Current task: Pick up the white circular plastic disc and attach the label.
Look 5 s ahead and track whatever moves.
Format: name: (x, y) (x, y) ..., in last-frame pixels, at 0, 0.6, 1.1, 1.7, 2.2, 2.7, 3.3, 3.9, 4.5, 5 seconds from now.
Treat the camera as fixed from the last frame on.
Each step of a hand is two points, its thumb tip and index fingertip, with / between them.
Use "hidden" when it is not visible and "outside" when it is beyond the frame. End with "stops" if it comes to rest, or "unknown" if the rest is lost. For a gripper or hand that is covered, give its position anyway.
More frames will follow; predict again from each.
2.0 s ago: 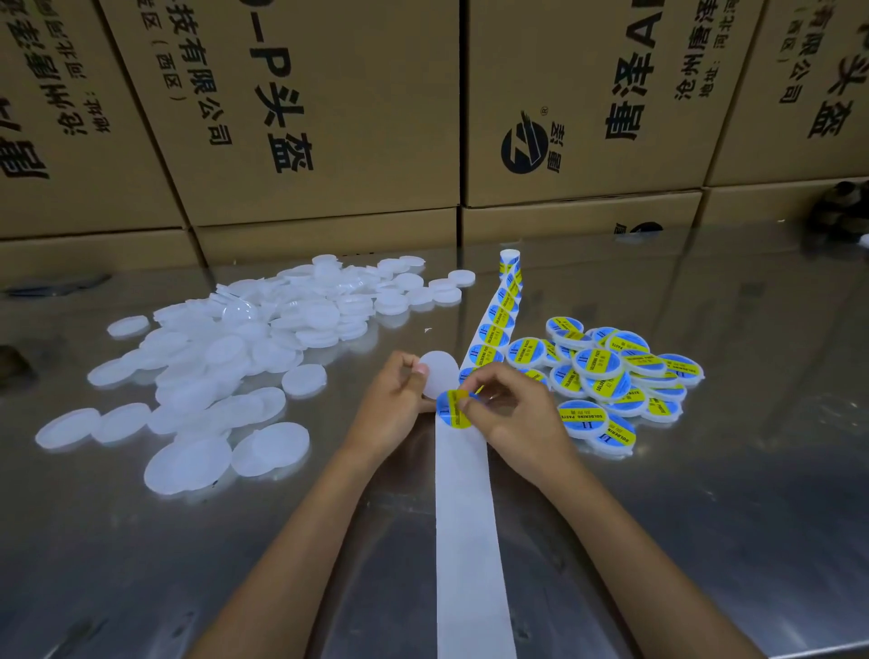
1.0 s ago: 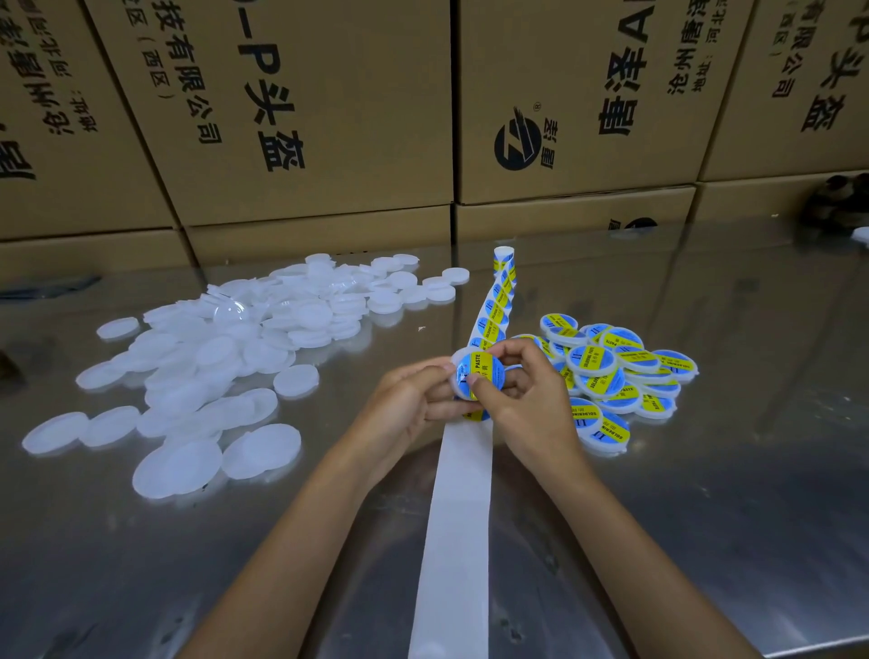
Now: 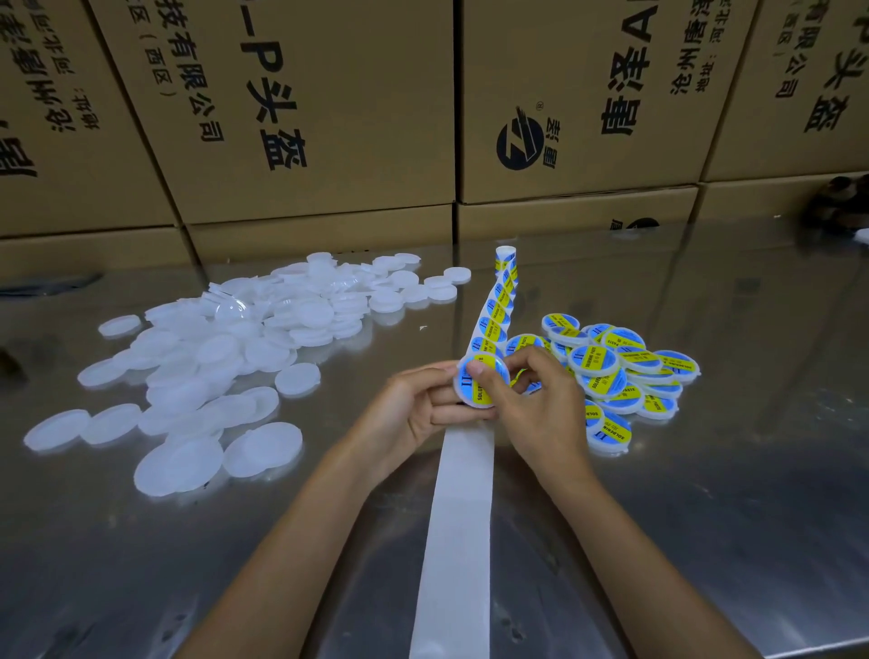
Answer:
white plastic disc: (481, 380) (488, 385) (479, 364) (474, 367) (463, 371) (627, 437) stops
white plastic disc: (297, 378) (297, 378) (297, 378) (297, 378) (297, 378) (297, 378) (319, 384) (383, 389) (412, 364) (424, 366)
round blue and yellow label: (481, 380) (488, 385) (479, 364) (474, 367) (463, 371) (627, 436) stops
left hand: (460, 372)/(494, 367) (463, 374)/(493, 365) (452, 358)/(481, 351) (449, 359)/(477, 355) (440, 354)/(463, 362) (405, 369)/(420, 356) (315, 374)/(313, 380) (393, 389)/(374, 374) (420, 362)/(425, 354) (425, 366)/(435, 355)
right hand: (472, 362)/(499, 380) (490, 351)/(521, 398) (471, 363)/(493, 365) (483, 357)/(496, 380) (478, 358)/(484, 410) (544, 359)/(525, 364) (508, 374)/(494, 375) (476, 401)/(481, 371) (466, 410)/(466, 393) (469, 407)/(462, 390)

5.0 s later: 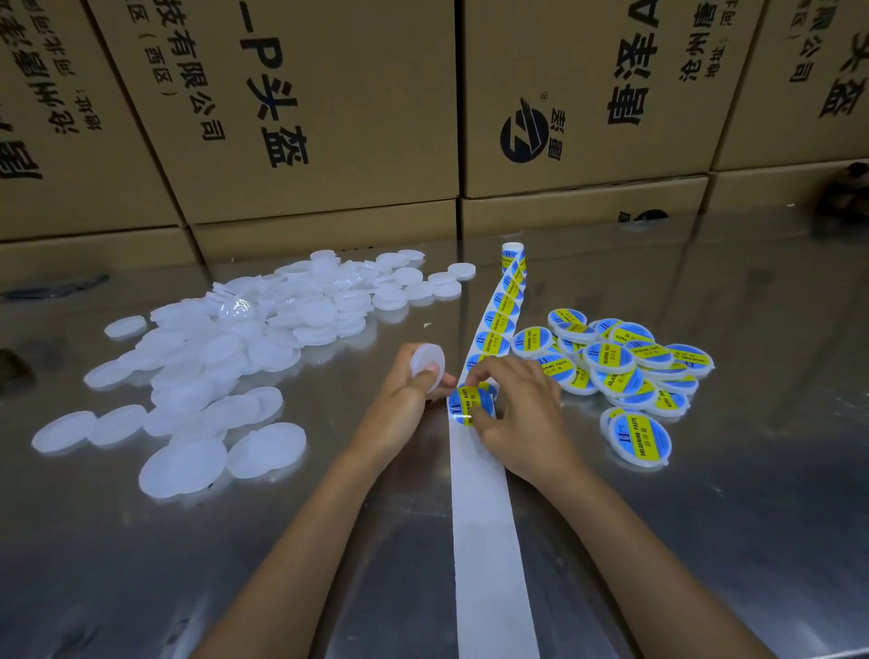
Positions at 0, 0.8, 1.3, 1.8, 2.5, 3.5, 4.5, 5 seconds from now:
white plastic disc: (428, 365) (443, 368) (463, 370) (464, 367) (458, 371) (446, 366) (601, 335) (597, 351)
white plastic disc: (235, 410) (235, 410) (235, 410) (235, 410) (235, 410) (235, 410) (235, 410) (287, 397)
round blue and yellow label: (470, 404) (475, 367) (468, 370) (466, 367) (458, 371) (447, 366) (601, 333) (597, 350)
left hand: (430, 365)/(439, 353) (430, 353)/(456, 342) (447, 359)/(473, 343) (452, 357)/(478, 342) (446, 359)/(479, 348) (458, 370)/(465, 346) (441, 373)/(451, 360) (291, 405)/(268, 375)
right hand: (475, 406)/(467, 389) (471, 370)/(488, 355) (462, 376)/(480, 359) (440, 379)/(487, 334) (438, 383)/(476, 364) (446, 377)/(461, 364) (583, 350)/(568, 351) (547, 358)/(531, 361)

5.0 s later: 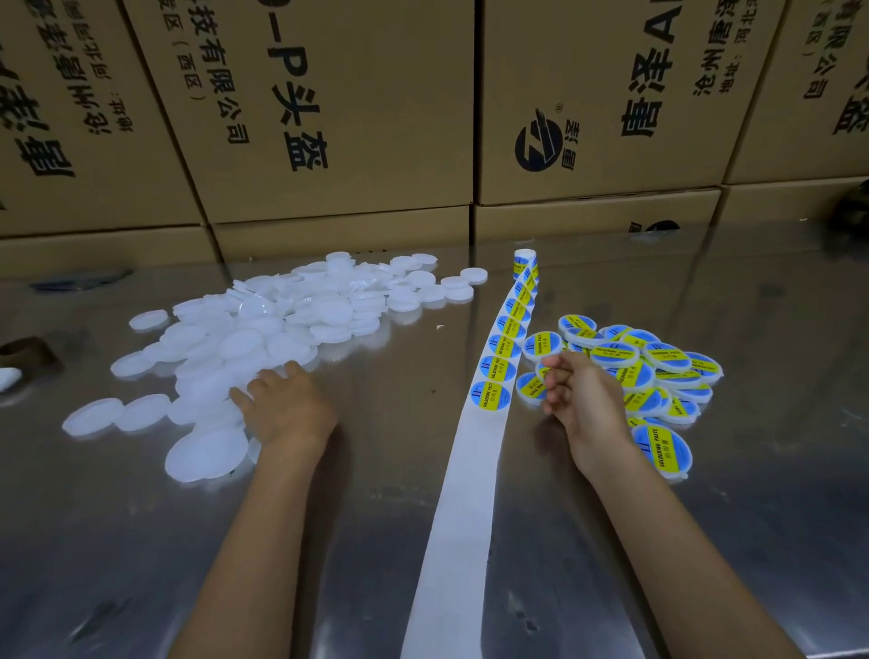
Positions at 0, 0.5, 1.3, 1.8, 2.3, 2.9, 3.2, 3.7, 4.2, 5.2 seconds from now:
white plastic disc: (309, 389) (353, 379) (388, 352) (428, 374) (444, 378) (462, 378) (473, 379) stops
round blue and yellow label: (490, 395) (490, 395) (490, 395) (465, 428) (469, 421) (485, 377) (480, 379) (482, 377) (477, 381) (473, 379)
long white label backing strip: (477, 452) (477, 452) (474, 452) (460, 466) (466, 464) (472, 457) stops
left hand: (308, 398)/(286, 370) (348, 387)/(362, 358) (373, 341)/(390, 341) (428, 378)/(434, 346) (440, 381)/(462, 351) (448, 360)/(474, 349) (466, 362)/(490, 349) (466, 363)/(490, 351) (480, 374)/(501, 353) (472, 351)/(478, 345)
right hand: (557, 361)/(542, 363) (531, 364)/(515, 376) (482, 396)/(482, 374) (469, 418)/(464, 387) (476, 416)/(475, 405) (478, 378)/(501, 363) (472, 383)/(497, 366) (473, 381)/(499, 361) (483, 366)/(502, 376) (488, 357)/(483, 364)

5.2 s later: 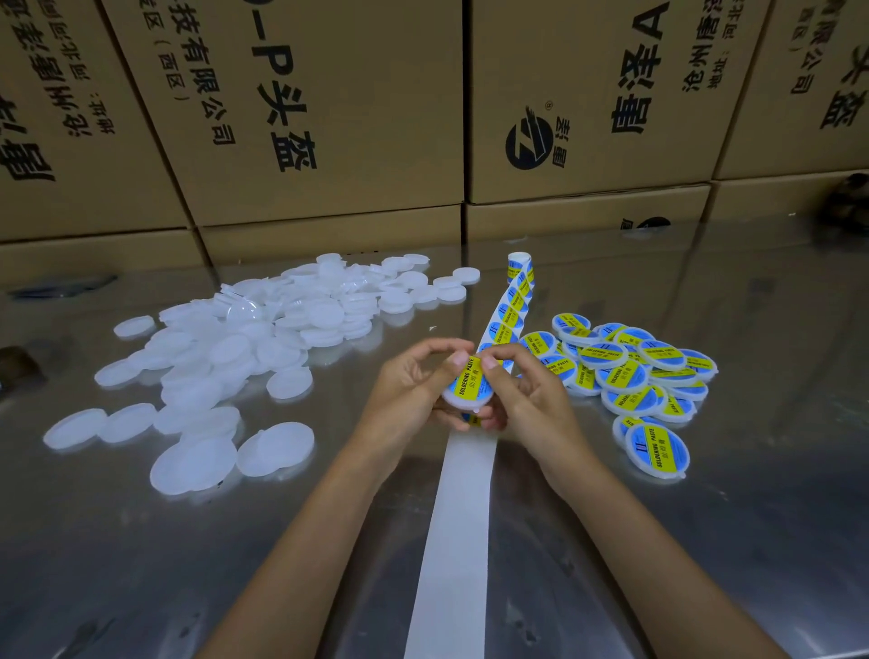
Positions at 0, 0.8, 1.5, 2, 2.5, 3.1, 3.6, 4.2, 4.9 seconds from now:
white plastic disc: (467, 382) (468, 390) (530, 337) (613, 353) stops
white plastic disc: (289, 383) (289, 383) (289, 383) (289, 383) (314, 378) (428, 372) (446, 371) (471, 384) (486, 383)
round blue and yellow label: (467, 382) (468, 390) (530, 336) (613, 352) stops
round blue and yellow label: (480, 411) (480, 411) (480, 411) (480, 411) (480, 411) (467, 422) (472, 428) (489, 385) (488, 384)
left hand: (466, 353)/(472, 347) (476, 369)/(475, 366) (435, 359)/(445, 339) (368, 371)/(381, 348) (304, 387)/(305, 384) (424, 369)/(431, 362) (437, 367)/(443, 365) (454, 377)/(474, 352) (469, 375)/(489, 350)
right hand: (482, 359)/(477, 366) (480, 372)/(490, 388) (534, 350)/(521, 383) (569, 360)/(552, 360) (494, 393)/(489, 375) (470, 421)/(466, 403) (472, 418)/(491, 419) (482, 384)/(501, 372) (472, 383)/(493, 369)

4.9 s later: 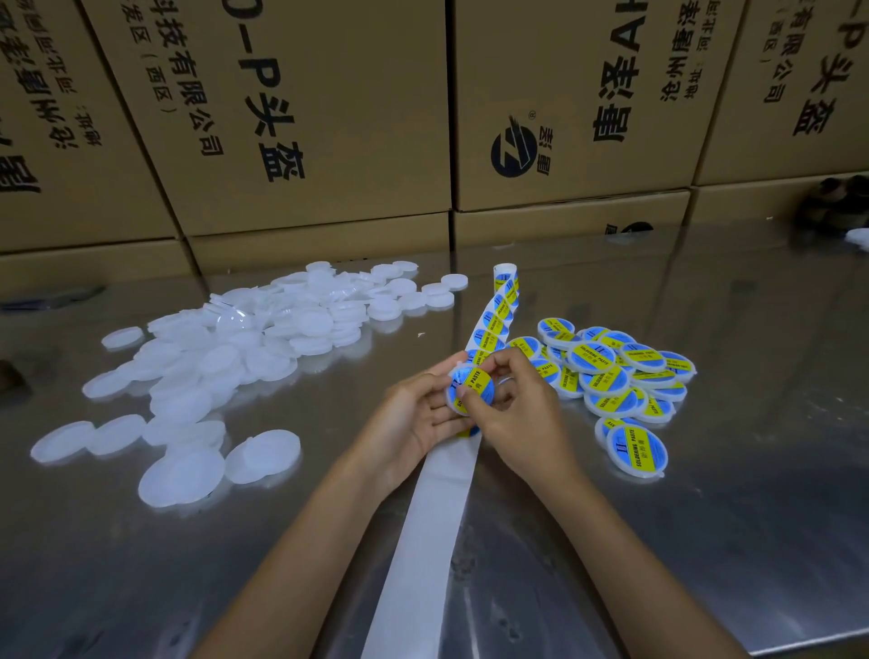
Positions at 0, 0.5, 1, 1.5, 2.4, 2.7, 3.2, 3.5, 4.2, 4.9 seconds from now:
white plastic disc: (468, 389) (477, 394) (479, 393) (468, 385) (449, 383) (456, 385) (502, 355) (597, 346) (610, 348) (610, 348)
white plastic disc: (273, 450) (273, 450) (273, 450) (273, 450) (273, 450) (273, 450) (273, 450) (273, 450) (273, 450) (253, 444)
round blue and yellow label: (472, 389) (477, 394) (479, 393) (468, 385) (449, 383) (456, 385) (502, 355) (597, 345) (610, 347) (610, 347)
left hand: (454, 381)/(473, 356) (456, 383)/(482, 364) (455, 382)/(483, 363) (445, 379)/(468, 363) (463, 387)/(455, 357) (472, 392)/(465, 357) (427, 354)/(440, 359) (430, 365)/(442, 363) (292, 416)/(307, 387) (292, 413)/(287, 395)
right hand: (457, 388)/(477, 374) (476, 365)/(505, 392) (470, 370)/(507, 396) (471, 374)/(489, 393) (474, 371)/(476, 395) (471, 373)/(482, 415) (518, 350)/(507, 389) (591, 354)/(568, 357) (497, 378)/(489, 394) (481, 389)/(481, 390)

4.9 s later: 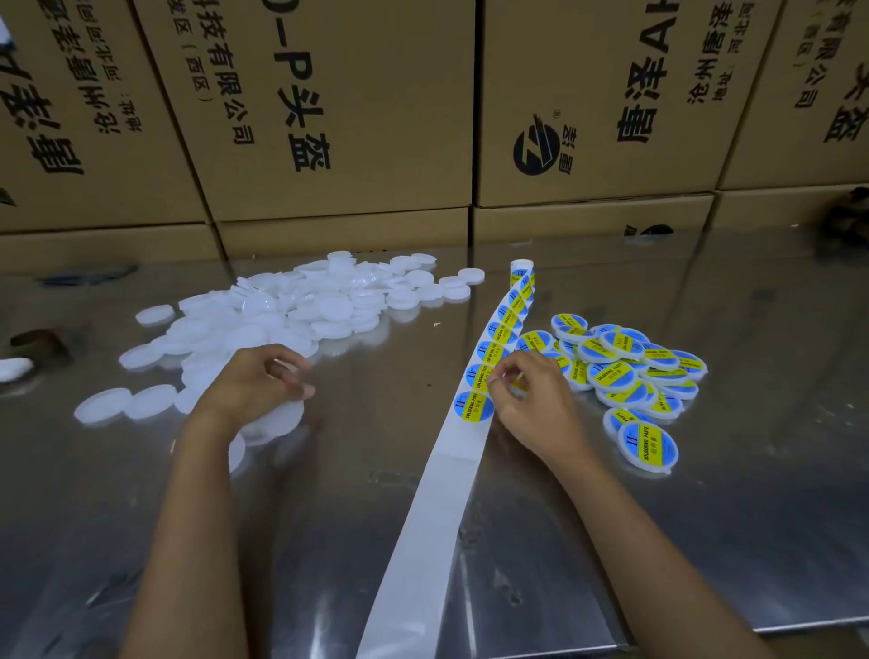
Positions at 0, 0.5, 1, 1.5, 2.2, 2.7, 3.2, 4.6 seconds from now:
white plastic disc: (278, 414) (411, 383) (439, 364) (448, 355) (472, 368) (486, 372) (481, 364) (488, 372)
round blue and yellow label: (472, 406) (464, 411) (466, 408) (474, 409) (488, 371) (490, 371) (481, 365) (488, 373)
long white label backing strip: (454, 461) (454, 466) (461, 464) (471, 463) (458, 459) stops
left hand: (314, 390)/(310, 372) (412, 364)/(417, 360) (437, 357)/(445, 348) (439, 345)/(446, 350) (463, 361)/(477, 339) (468, 367)/(492, 345) (462, 363)/(486, 343) (486, 381)/(494, 350)
right hand: (494, 377)/(494, 378) (460, 410)/(469, 392) (465, 409)/(472, 392) (477, 413)/(474, 396) (487, 371)/(501, 359) (483, 377)/(500, 360) (472, 370)/(521, 332) (504, 356)/(487, 354)

